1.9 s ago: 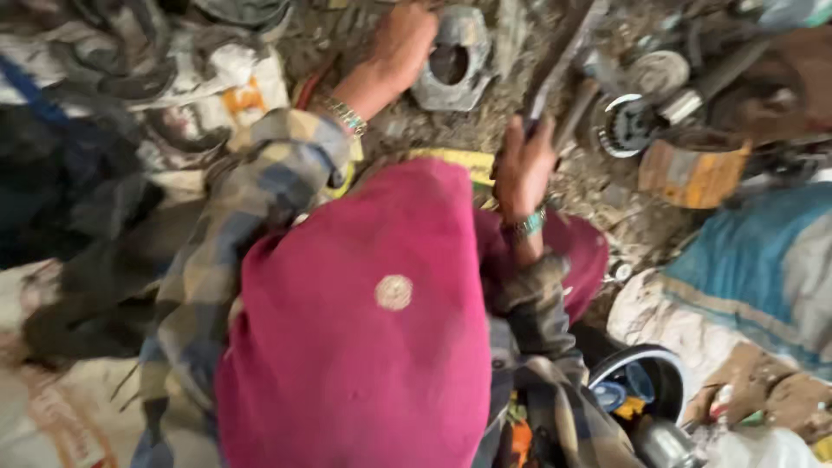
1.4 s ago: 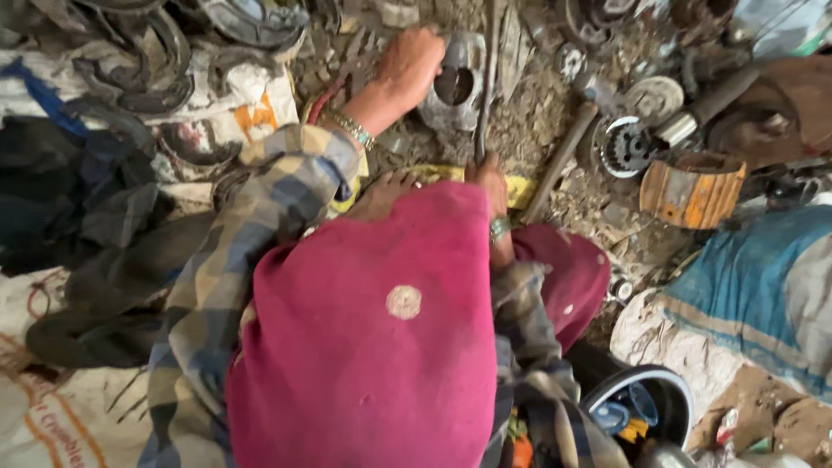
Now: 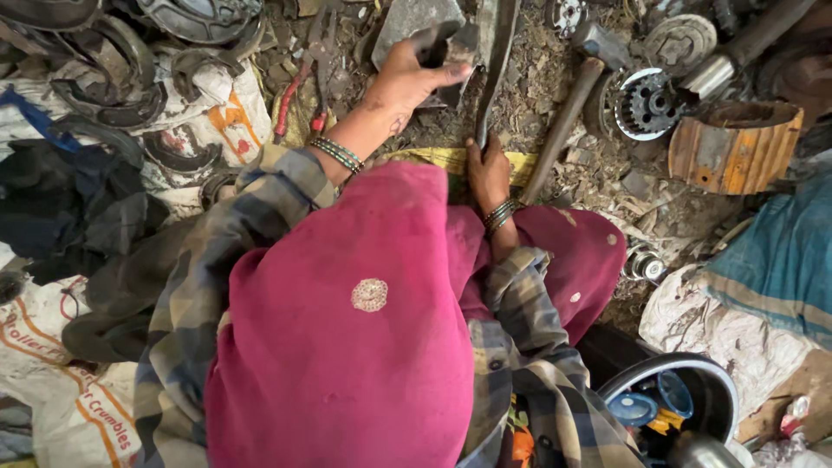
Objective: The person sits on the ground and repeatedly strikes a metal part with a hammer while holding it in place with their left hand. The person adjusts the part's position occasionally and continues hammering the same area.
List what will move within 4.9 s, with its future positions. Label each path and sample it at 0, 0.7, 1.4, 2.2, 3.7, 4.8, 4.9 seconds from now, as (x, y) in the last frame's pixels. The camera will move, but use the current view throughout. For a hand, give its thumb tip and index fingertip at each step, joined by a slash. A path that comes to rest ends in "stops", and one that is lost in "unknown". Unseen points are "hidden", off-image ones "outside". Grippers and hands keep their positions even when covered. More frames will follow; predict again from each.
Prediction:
long curved metal blade tool: (498, 62) (500, 61) (558, 64) (516, 69) (733, 208) (602, 66) (605, 61)
dark curved metal part: (449, 55) (444, 62) (463, 69) (468, 71) (469, 69) (457, 41) (461, 44)
left hand: (467, 71)/(461, 33) (449, 58)/(450, 48) (469, 67)/(460, 65) (482, 76)/(475, 66) (482, 65)/(472, 65) (459, 25)/(462, 28) (464, 39)/(463, 39)
right hand: (471, 139)/(486, 132) (472, 138)/(486, 130) (501, 175)/(518, 162) (499, 175)/(515, 163) (555, 170)/(563, 158) (521, 174)/(533, 159) (529, 166)/(536, 155)

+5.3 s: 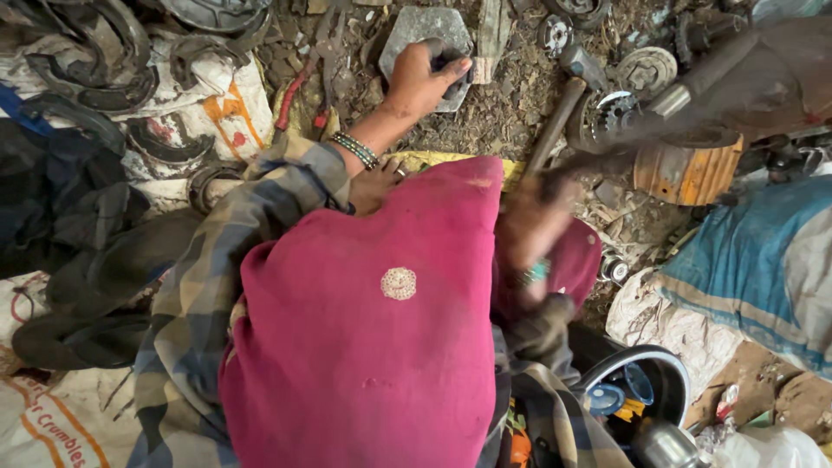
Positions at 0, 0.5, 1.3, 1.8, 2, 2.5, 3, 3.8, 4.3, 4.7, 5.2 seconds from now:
long curved metal blade tool: (676, 117) (713, 214) (513, 73) (495, 79) (576, 89) (514, 85) (498, 77) (581, 96) (528, 91) (703, 194) (731, 211)
dark curved metal part: (460, 69) (455, 78) (450, 66) (452, 68) (456, 73) (451, 71) (453, 67) (454, 74) (446, 70) (453, 71) (444, 86)
left hand: (468, 63)/(463, 61) (465, 78)/(454, 83) (473, 69)/(458, 71) (469, 72)/(461, 79) (470, 68)/(456, 80) (470, 74)/(451, 70) (470, 73)/(460, 78) (473, 77)/(455, 66) (463, 71)/(450, 59) (460, 68)/(452, 74) (452, 88)/(452, 89)
right hand: (526, 181)/(535, 170) (570, 195)/(572, 185) (484, 175)/(496, 170) (493, 176)/(506, 163) (531, 178)/(553, 170) (488, 179)/(502, 174) (494, 161)/(495, 168) (527, 175)/(546, 166) (488, 181)/(505, 174) (558, 162)/(587, 155) (611, 198)/(639, 192)

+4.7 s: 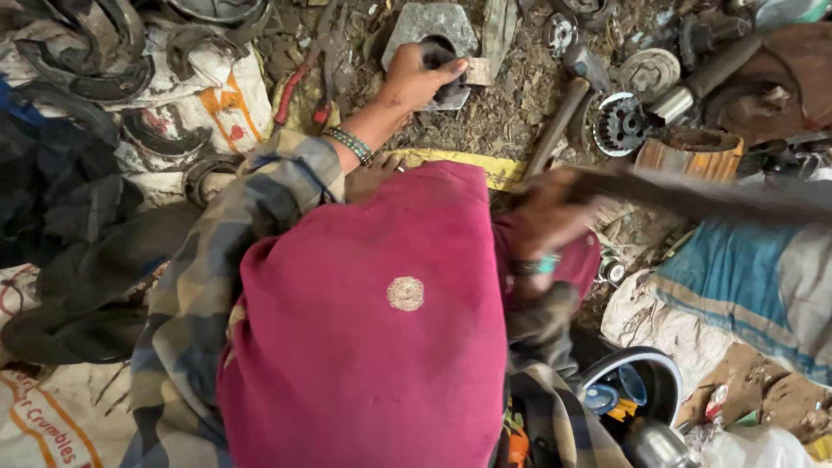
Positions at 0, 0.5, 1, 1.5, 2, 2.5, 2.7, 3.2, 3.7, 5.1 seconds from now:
long curved metal blade tool: (702, 198) (732, 217) (579, 96) (522, 89) (512, 75) (548, 129) (560, 112) (491, 79) (628, 108) (488, 64)
dark curved metal part: (455, 68) (446, 83) (446, 81) (456, 89) (452, 86) (459, 83) (450, 73) (446, 65) (441, 68) (358, 75)
left hand: (462, 65)/(453, 70) (454, 84)/(453, 85) (456, 87)/(449, 81) (466, 99)/(455, 87) (464, 88)/(458, 86) (467, 83)/(458, 82) (460, 68)/(450, 63) (459, 65)/(452, 69) (444, 69)/(428, 62) (379, 100)/(373, 71)
right hand: (559, 163)/(588, 156) (613, 200)/(640, 194) (512, 179)/(531, 171) (481, 176)/(492, 176) (475, 172)/(486, 169) (498, 171)/(510, 163) (503, 178)/(515, 170) (472, 179)/(480, 175) (507, 153)/(521, 149) (459, 137)/(476, 116)

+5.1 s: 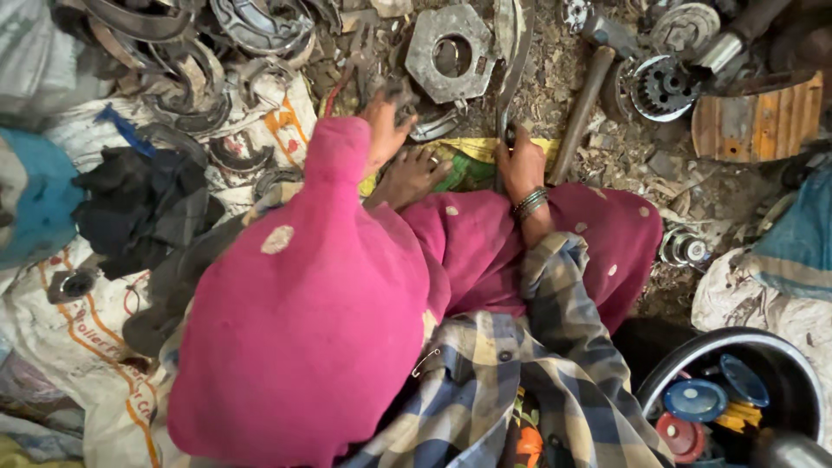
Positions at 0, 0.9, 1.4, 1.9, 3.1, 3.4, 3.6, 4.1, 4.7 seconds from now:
long curved metal blade tool: (515, 65) (506, 69) (499, 83) (500, 76) (504, 83) (506, 89) (505, 94) (499, 103) (499, 98)
dark curved metal part: (397, 99) (342, 110) (279, 127) hidden hidden hidden hidden hidden hidden
grey metal brake shoe: (437, 126) (437, 126) (437, 126) (437, 126) (452, 118) (458, 107) (465, 71) (453, 97) (459, 103)
left hand: (417, 118)/(410, 93) (353, 114)/(357, 81) (287, 140)/(280, 89) unknown
right hand: (496, 138)/(511, 116) (467, 164)/(482, 160) (473, 184)/(485, 176) (467, 175)/(480, 168) (492, 147)/(505, 142) (492, 156)/(507, 149) (492, 160)/(507, 152) (489, 159)/(506, 150) (487, 150)/(504, 137)

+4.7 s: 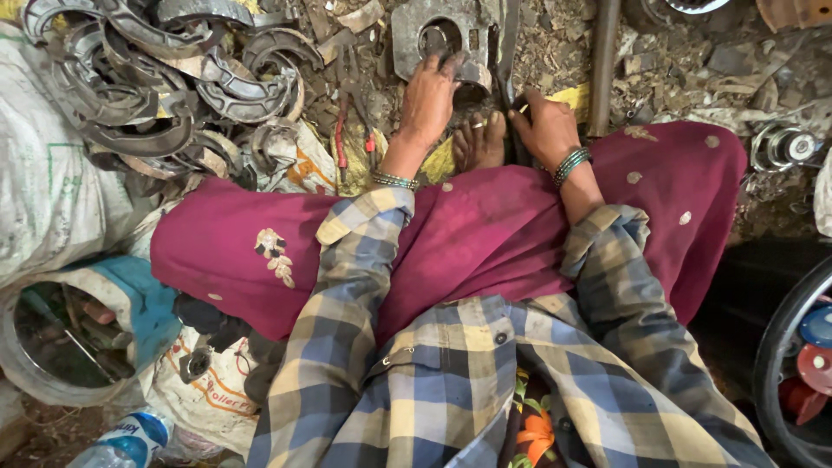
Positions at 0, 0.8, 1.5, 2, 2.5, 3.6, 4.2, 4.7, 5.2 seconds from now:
long curved metal blade tool: (507, 52) (507, 29) (510, 34) (518, 35) (519, 26) (522, 5) (508, 6) outside outside
grey metal brake shoe: (465, 73) (490, 82) (432, 2) outside (442, 3) outside outside stops
left hand: (452, 79)/(464, 46) (502, 90)/(483, 57) (447, 15)/outside (436, 22)/outside (445, 28)/outside (456, 16)/(440, 2) (453, 3)/outside (459, 11)/(451, 7) (454, 11)/(447, 7)
right hand: (511, 112)/(526, 91) (496, 125)/(509, 81) (511, 120)/(530, 94) (520, 107)/(529, 95) (516, 104)/(532, 67) (513, 81)/(531, 49) (506, 73)/(523, 56) outside outside

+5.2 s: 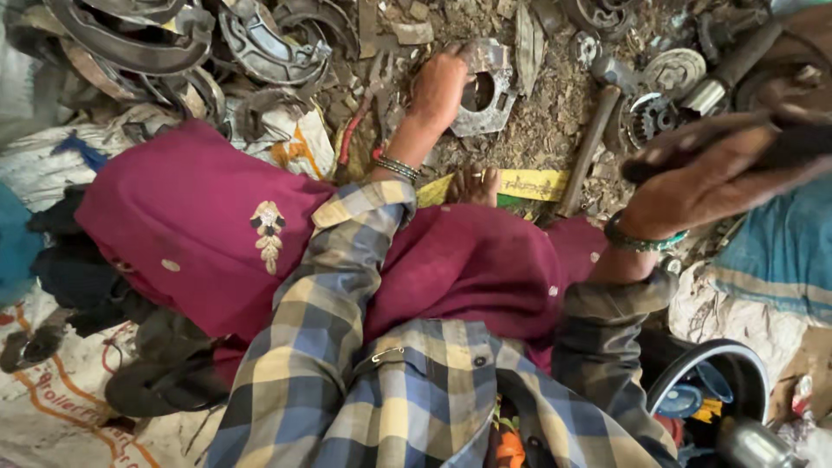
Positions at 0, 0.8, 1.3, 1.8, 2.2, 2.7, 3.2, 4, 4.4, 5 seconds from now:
long curved metal blade tool: (786, 143) (709, 85) (780, 135) (764, 70) (530, 73) (740, 113) (772, 140) (717, 81) (770, 107) (767, 71)
right hand: (741, 124)/(762, 103) (568, 117)/(600, 104) (778, 129)/(793, 104) (676, 118)/(700, 105) (506, 136)/(529, 124) (598, 110)/(635, 95) (762, 123)/(800, 99) (580, 107)/(606, 100) (724, 104)/(798, 70) (682, 100)/(720, 80)

